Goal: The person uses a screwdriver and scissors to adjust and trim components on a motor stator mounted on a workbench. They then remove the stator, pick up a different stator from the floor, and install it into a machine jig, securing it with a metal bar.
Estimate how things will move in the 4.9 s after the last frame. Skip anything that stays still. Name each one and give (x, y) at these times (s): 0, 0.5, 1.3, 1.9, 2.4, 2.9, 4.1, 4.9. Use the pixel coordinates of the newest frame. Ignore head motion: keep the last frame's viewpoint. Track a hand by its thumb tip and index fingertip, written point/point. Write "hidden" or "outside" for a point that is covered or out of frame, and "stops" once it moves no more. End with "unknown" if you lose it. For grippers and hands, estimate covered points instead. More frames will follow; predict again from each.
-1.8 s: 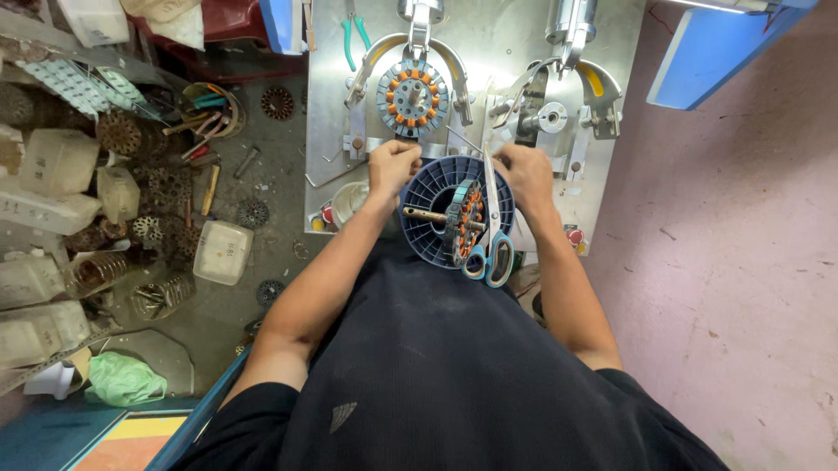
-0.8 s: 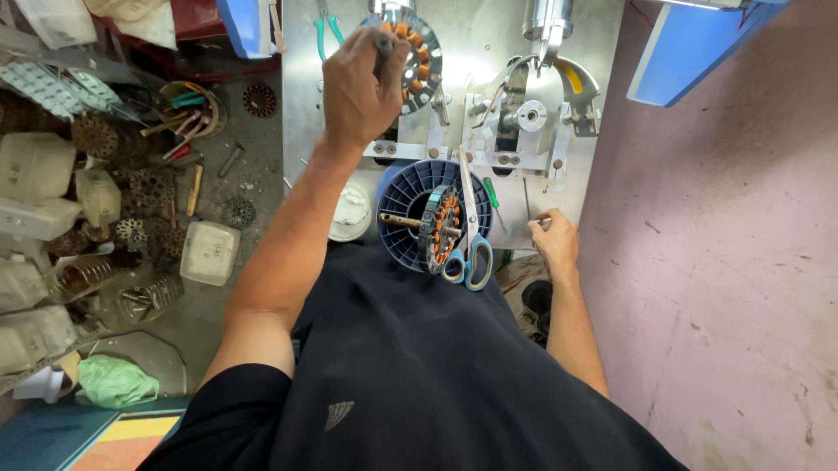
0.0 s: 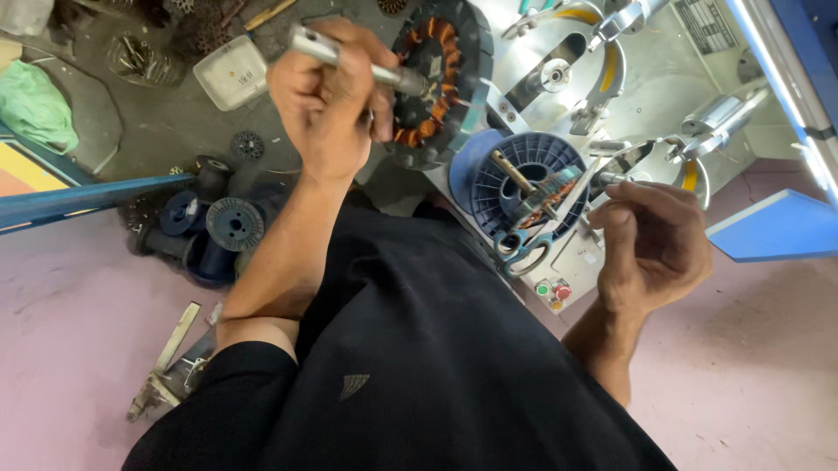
stator with copper windings: (436, 84) (320, 114) (375, 81) (304, 52) (353, 101) (392, 140) stops
unwound grey stator with shaft: hidden hidden hidden hidden hidden hidden (553, 80) (668, 160)
left hand: (354, 64)/(382, 65) (340, 146)/(329, 124) (385, 93)/(380, 88) (296, 52)/(290, 59) unknown
right hand: (617, 199)/(622, 198) (340, 167)/(351, 134) (414, 88)/(416, 82) (383, 76)/(383, 73) (368, 75)/(368, 75) (356, 57)/(354, 53) (510, 117)/(593, 83) (651, 196)/(676, 162)

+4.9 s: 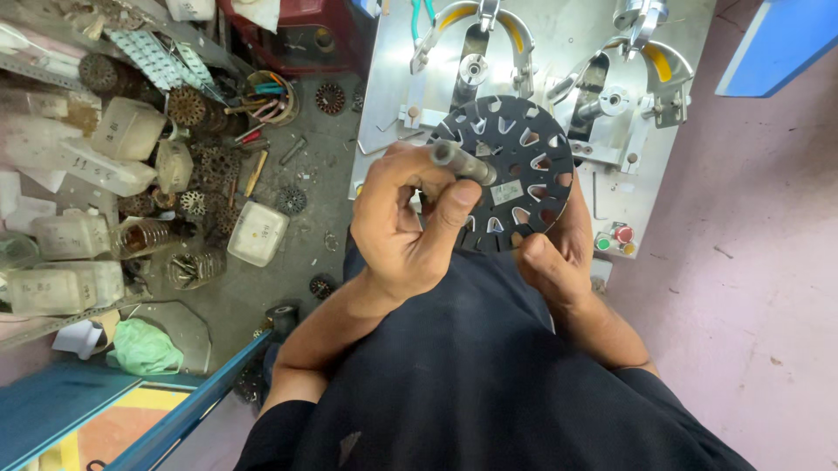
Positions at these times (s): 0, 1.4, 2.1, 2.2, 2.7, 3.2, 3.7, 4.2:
unwound grey stator with shaft: (500, 174) (443, 54) (484, 54) (490, 57) (489, 132) (484, 159) (481, 173) (486, 156)
left hand: (468, 185)/(443, 166) (374, 13)/(421, 41) (332, 101)/(433, 32) (346, 104)/(436, 36) (471, 168)/(501, 94) (484, 197)/(471, 89) (495, 213)/(476, 117) (501, 198)/(473, 109)
right hand: (531, 244)/(542, 148) (450, 111)/(498, 46) (506, 165)/(527, 108) (522, 164)/(531, 103) (570, 132)/(552, 110) (521, 135)/(509, 138) (475, 175)/(500, 134) (515, 133)/(503, 135)

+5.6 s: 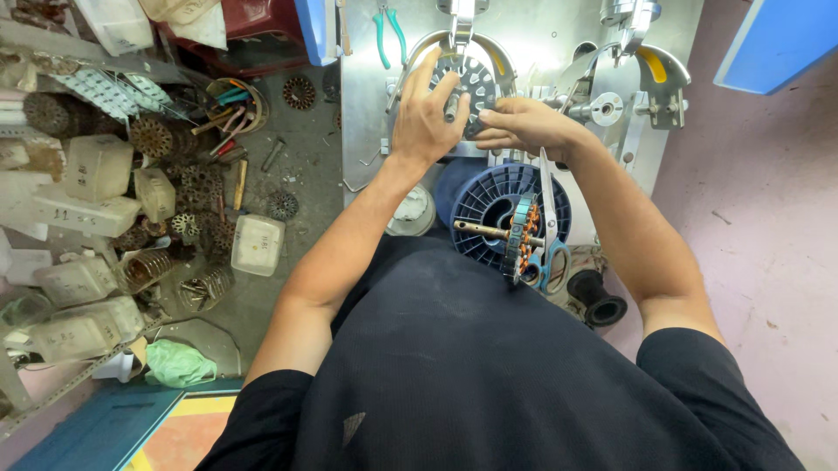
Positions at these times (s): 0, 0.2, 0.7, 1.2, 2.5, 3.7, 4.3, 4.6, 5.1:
metal hex key: (584, 214) (584, 214) (584, 214) (584, 214) (600, 189) (479, 155) (475, 159) (481, 162) (472, 157)
left hand: (466, 98)/(458, 77) (463, 98)/(458, 81) (459, 99)/(453, 80) (458, 97)/(452, 78) (484, 142)/(466, 88) (466, 150)/(469, 147) (460, 137)/(458, 128) (454, 134)/(450, 123) (453, 130)/(447, 121)
right hand: (484, 112)/(474, 120) (479, 115)/(471, 125) (472, 115)/(456, 126) (477, 112)/(455, 118) (563, 198)/(577, 191) (489, 154)/(483, 143) (477, 172)/(479, 157) (480, 177)/(481, 157) (486, 170)/(477, 157)

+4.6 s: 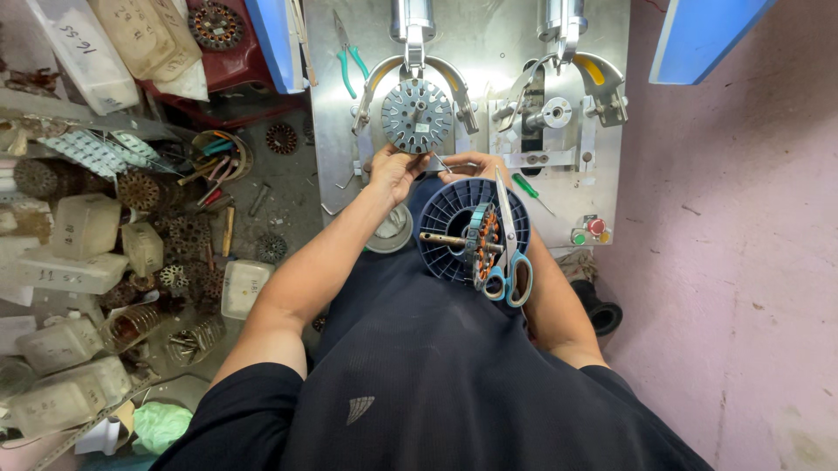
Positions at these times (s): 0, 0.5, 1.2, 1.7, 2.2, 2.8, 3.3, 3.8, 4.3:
right hand: (444, 179)/(444, 162) (449, 172)/(440, 163) (444, 172)/(444, 155) (446, 169)/(446, 155) (459, 164)/(456, 166) (445, 176)/(453, 172) (445, 169)/(447, 171) (447, 177)/(447, 172) (440, 181)/(447, 178)

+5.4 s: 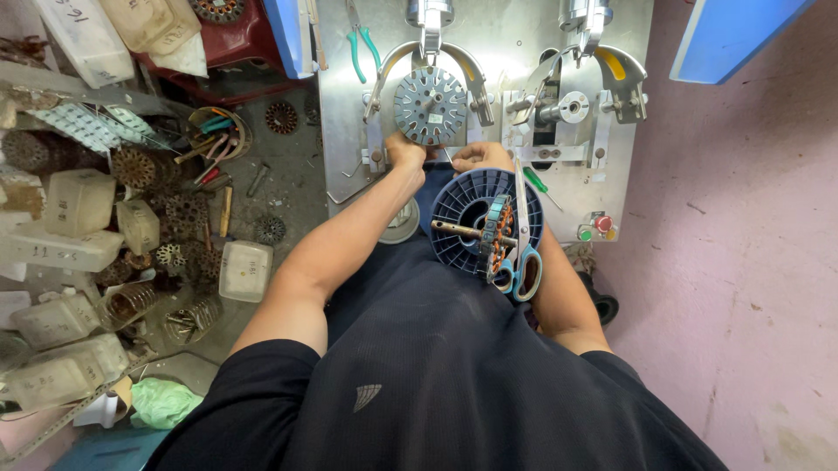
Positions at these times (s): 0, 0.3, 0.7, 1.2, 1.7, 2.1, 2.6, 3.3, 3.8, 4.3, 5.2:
left hand: (422, 131)/(428, 128) (421, 132)/(428, 127) (425, 131)/(432, 128) (426, 130)/(432, 130) (428, 132)/(431, 131) (427, 133)/(430, 132) (429, 131)/(427, 130) (449, 127)/(395, 76) (452, 124)/(401, 67) stops
right hand: (455, 165)/(456, 162) (458, 164)/(461, 157) (457, 163)/(460, 154) (454, 161)/(460, 154) (454, 162)/(458, 155) (457, 163)/(459, 154) (467, 174)/(473, 167) (498, 174)/(501, 165) (427, 131)/(433, 104) stops

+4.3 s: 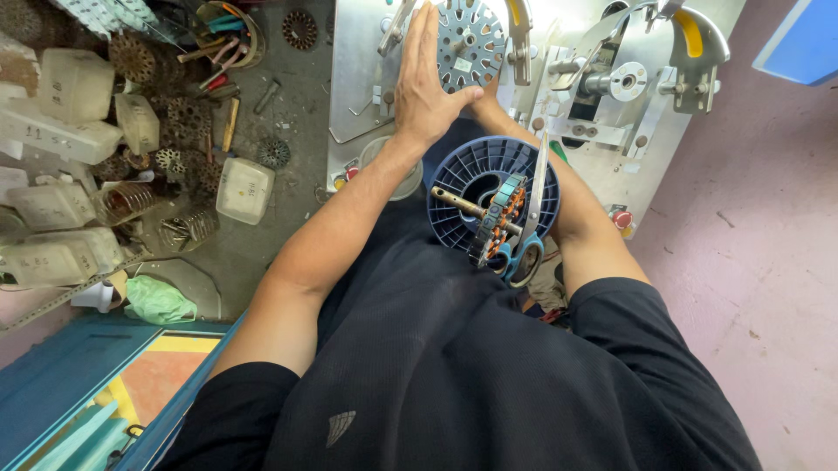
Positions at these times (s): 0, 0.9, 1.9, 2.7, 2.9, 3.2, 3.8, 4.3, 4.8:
left hand: (479, 92)/(428, 6) (478, 94)/(424, 9) (483, 95)/(426, 8) (369, 185)/(355, 170) (368, 187)/(357, 172) (367, 193)/(357, 169) (361, 183)/(350, 170) stops
right hand: (453, 85)/(464, 55) (454, 85)/(460, 58) (456, 103)/(459, 83) (544, 68)/(541, 45) (548, 78)/(546, 49) (561, 92)/(561, 68) (559, 88)/(560, 69) (554, 84)/(552, 64) (517, 5)/(520, 20)

